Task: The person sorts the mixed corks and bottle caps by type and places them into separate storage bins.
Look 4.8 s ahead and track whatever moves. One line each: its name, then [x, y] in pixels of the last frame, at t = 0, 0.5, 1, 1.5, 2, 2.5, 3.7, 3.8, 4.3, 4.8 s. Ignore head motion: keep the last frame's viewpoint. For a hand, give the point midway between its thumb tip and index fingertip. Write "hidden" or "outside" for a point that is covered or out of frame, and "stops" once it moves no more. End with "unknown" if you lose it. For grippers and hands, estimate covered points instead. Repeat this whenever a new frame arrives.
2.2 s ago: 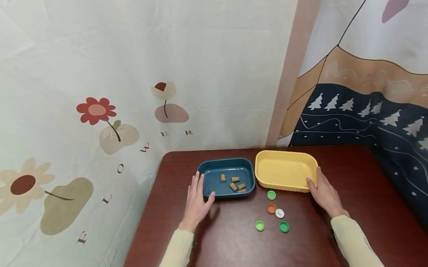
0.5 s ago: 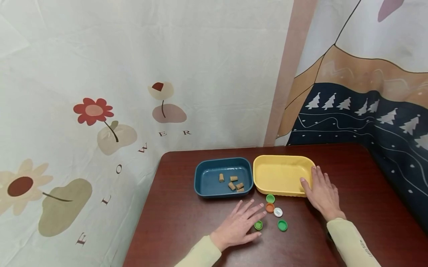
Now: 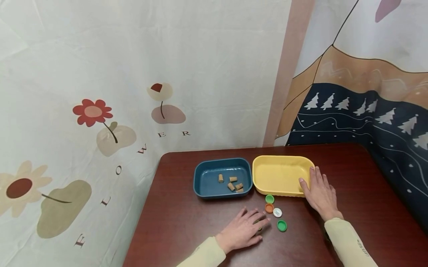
lime green bottle cap: [258, 224] [258, 223] [257, 222] [258, 215] [262, 195] [261, 179] hidden hidden [273, 169] [273, 169]
left hand: [261, 230] [259, 230] [256, 230] [258, 221] [264, 200] [264, 184] [263, 176] [262, 176] [253, 182] [254, 188]

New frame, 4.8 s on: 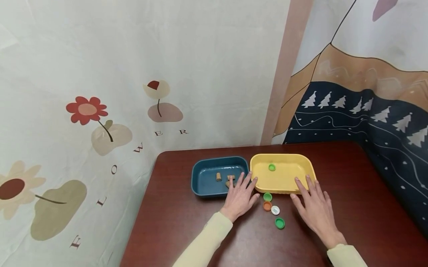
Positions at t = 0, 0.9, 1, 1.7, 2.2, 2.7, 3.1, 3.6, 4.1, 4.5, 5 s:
dark green bottle cap: [280, 223] [280, 223] [280, 223] [279, 226] [281, 227] [287, 212] [290, 189] [286, 177] [283, 174] stops
right hand: [289, 187] [269, 218] [269, 221] [271, 227] [273, 228] [279, 212] [282, 189] [279, 177] [276, 174] stops

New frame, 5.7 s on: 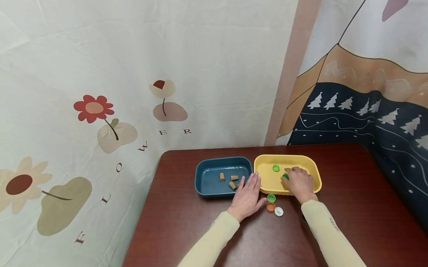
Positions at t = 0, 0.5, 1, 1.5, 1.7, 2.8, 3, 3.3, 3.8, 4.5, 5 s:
white bottle cap: [279, 211] [279, 211] [279, 211] [279, 211] [279, 211] [278, 213] [279, 215] [279, 216] [282, 213] [286, 201] [288, 190]
right hand: [279, 174] [279, 175] [278, 187] [275, 203] [272, 208] [269, 214] [271, 216] [273, 218] [275, 214] [279, 201] [280, 190]

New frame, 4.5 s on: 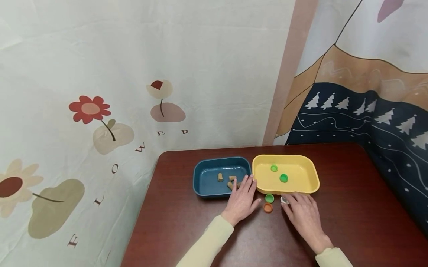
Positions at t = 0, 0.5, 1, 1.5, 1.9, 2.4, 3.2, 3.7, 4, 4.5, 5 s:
white bottle cap: [284, 201] [286, 190] [283, 181] [276, 176] [275, 176] [275, 177] stops
right hand: [277, 201] [279, 190] [274, 180] [268, 176] [268, 175] [269, 176] [296, 174] [303, 174] stops

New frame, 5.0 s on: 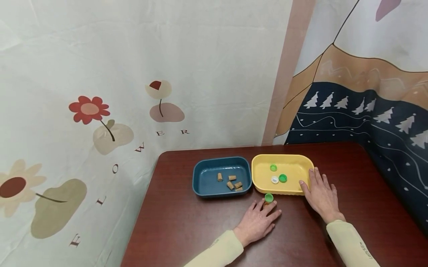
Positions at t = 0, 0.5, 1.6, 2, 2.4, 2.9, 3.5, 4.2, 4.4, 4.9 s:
orange bottle cap: [265, 208] [263, 209] [263, 210] [262, 210] [261, 200] [260, 182] [267, 173] stops
left hand: [273, 219] [269, 220] [261, 216] [262, 216] [263, 204] [261, 185] [264, 174] [262, 175] [264, 175] [268, 174]

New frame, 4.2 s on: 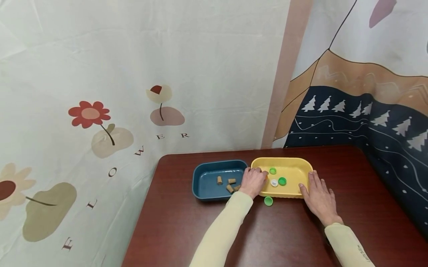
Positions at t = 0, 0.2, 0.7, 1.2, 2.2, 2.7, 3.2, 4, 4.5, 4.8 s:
green bottle cap: [268, 201] [268, 201] [268, 201] [268, 201] [268, 201] [268, 201] [268, 206] [266, 209] stops
left hand: [262, 178] [263, 178] [268, 177] [270, 190] [274, 218] [272, 218] [272, 217] [265, 215] stops

